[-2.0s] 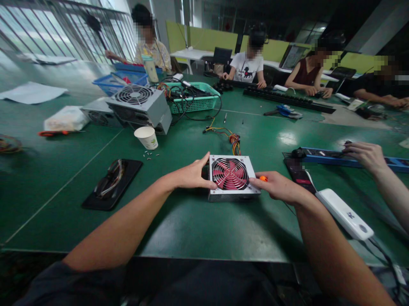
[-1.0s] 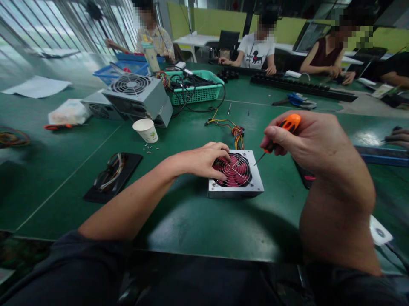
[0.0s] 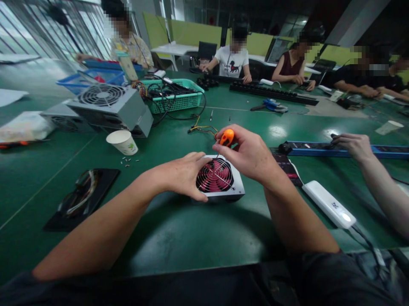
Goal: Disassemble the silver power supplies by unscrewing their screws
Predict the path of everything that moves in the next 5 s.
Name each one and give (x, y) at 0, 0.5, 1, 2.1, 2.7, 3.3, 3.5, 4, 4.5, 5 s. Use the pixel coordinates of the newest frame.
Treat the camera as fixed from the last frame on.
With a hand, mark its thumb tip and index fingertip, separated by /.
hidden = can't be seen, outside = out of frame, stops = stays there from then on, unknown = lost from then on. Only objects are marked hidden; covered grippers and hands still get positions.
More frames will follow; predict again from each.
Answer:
orange and black screwdriver: (226, 139) (241, 130) (242, 136) (228, 156) (228, 151) (229, 150) (232, 141) (224, 156) (219, 171) (228, 150)
round wire fan grille: (215, 174) (214, 170) (213, 170) (213, 171) (213, 170) (214, 168) (211, 161) (189, 151) (184, 159) (185, 161)
left hand: (206, 199)/(216, 161) (207, 189)/(212, 158) (207, 182)/(211, 162) (206, 180)/(210, 161) (211, 168)/(213, 156) (211, 161)/(213, 157) (204, 151)/(208, 148) (190, 144)/(192, 141) (195, 145)/(198, 150) (196, 145)/(199, 151)
right hand: (216, 147)/(218, 143) (230, 131)/(232, 127) (238, 144)/(234, 141) (225, 163)/(230, 166) (224, 159)/(230, 162) (224, 158)/(232, 162) (221, 149)/(228, 154) (213, 167)/(215, 160) (212, 181)/(207, 176) (217, 157)/(219, 152)

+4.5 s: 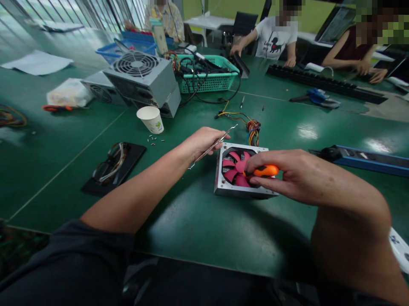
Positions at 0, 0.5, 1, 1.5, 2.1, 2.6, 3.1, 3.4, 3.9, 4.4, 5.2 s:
orange and black screwdriver: (262, 172) (283, 147) (282, 135) (260, 144) (282, 131) (283, 135) (282, 136) (291, 137) (268, 148) (267, 147) (267, 152)
round wire fan grille: (212, 147) (213, 149) (211, 151) (203, 168) (201, 174) (204, 176) (206, 177) (227, 153) (240, 163) (244, 165) (244, 167)
left hand: (228, 134)/(231, 140) (229, 134)/(232, 141) (231, 138)/(229, 144) (233, 159)/(230, 157) (229, 162)/(234, 160) (228, 162)/(231, 160) (231, 162)/(234, 157) (225, 111)/(225, 125) (238, 123)/(236, 134) (246, 159)/(244, 149) (241, 163)/(244, 157)
right hand: (252, 183)/(244, 174) (266, 153)/(265, 147) (267, 139)/(267, 137) (247, 149)/(248, 147) (268, 129)/(273, 134) (268, 138)/(273, 141) (268, 137)/(272, 142) (271, 140)/(269, 139) (252, 153)/(254, 131) (255, 157)/(255, 153) (254, 160)/(258, 159)

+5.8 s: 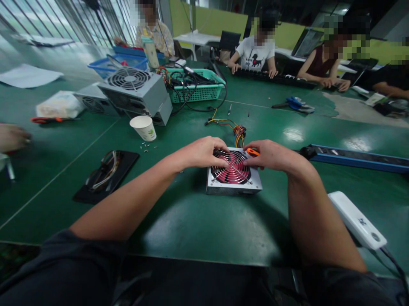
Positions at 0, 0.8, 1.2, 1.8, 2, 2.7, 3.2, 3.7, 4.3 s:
orange and black screwdriver: (252, 152) (271, 143) (260, 147) (245, 155) (250, 149) (255, 147) (262, 147) (258, 150) (264, 151)
left hand: (229, 166)/(229, 155) (223, 174)/(232, 151) stops
right hand: (242, 164)/(243, 156) (251, 153)/(255, 147) (246, 154)/(247, 150) (233, 159)/(237, 155) (237, 152)/(242, 151) (241, 150)/(246, 150) (245, 150)/(251, 150) (243, 153)/(248, 152) (249, 156)/(251, 155)

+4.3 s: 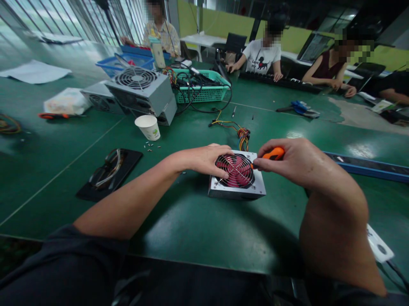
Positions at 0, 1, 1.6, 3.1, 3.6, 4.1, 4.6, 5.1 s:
orange and black screwdriver: (270, 156) (282, 140) (271, 137) (258, 167) (255, 168) (279, 181) (277, 176) (278, 158)
left hand: (228, 178)/(236, 159) (227, 178)/(235, 159) (224, 171)/(233, 151) (223, 171)/(234, 155) (224, 171)/(234, 155) (223, 171)/(232, 155) (223, 182)/(234, 156) (220, 186)/(236, 155)
right hand: (254, 161)/(256, 159) (264, 146)/(276, 129) (257, 142)/(264, 134) (251, 172)/(237, 168) (248, 174)/(239, 172) (271, 186)/(262, 183) (267, 186)/(264, 179) (264, 165)/(266, 163)

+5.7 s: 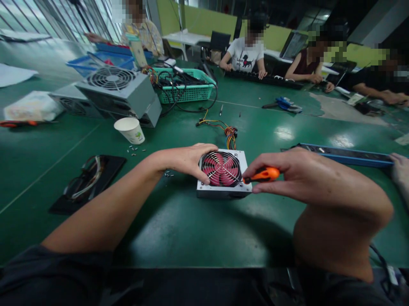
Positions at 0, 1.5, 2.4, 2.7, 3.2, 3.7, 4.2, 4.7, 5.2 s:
orange and black screwdriver: (263, 175) (243, 145) (229, 156) (239, 148) (241, 146) (231, 153) (252, 127) (254, 126) (242, 133)
left hand: (209, 183)/(220, 153) (205, 170)/(216, 148) (202, 175)/(217, 149) (209, 165)/(216, 150) (212, 163)/(215, 151) stops
right hand: (253, 185)/(245, 177) (239, 153)/(237, 144) (231, 160)/(228, 158) (236, 155)/(236, 150) (237, 153)/(238, 147) (233, 157)/(229, 155) (242, 134)/(249, 123) (243, 131)/(251, 120) (234, 141)/(237, 131)

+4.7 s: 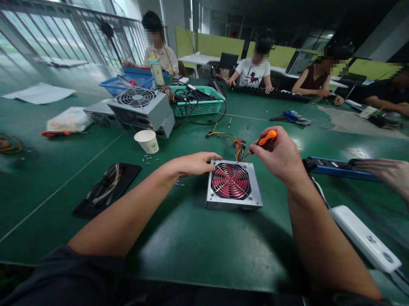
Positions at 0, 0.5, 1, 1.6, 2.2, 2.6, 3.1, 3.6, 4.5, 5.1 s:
orange and black screwdriver: (263, 141) (252, 147) (242, 153) (244, 152) (242, 154) (264, 144) (266, 146) (256, 153) stops
right hand: (252, 146)/(260, 136) (243, 155)/(246, 146) (239, 159)/(237, 150) (240, 159)/(241, 149) (241, 160)/(238, 151) (255, 151)/(259, 142) (257, 155)/(260, 146) (250, 160)/(248, 152) (251, 159)/(251, 152) (252, 160)/(252, 152)

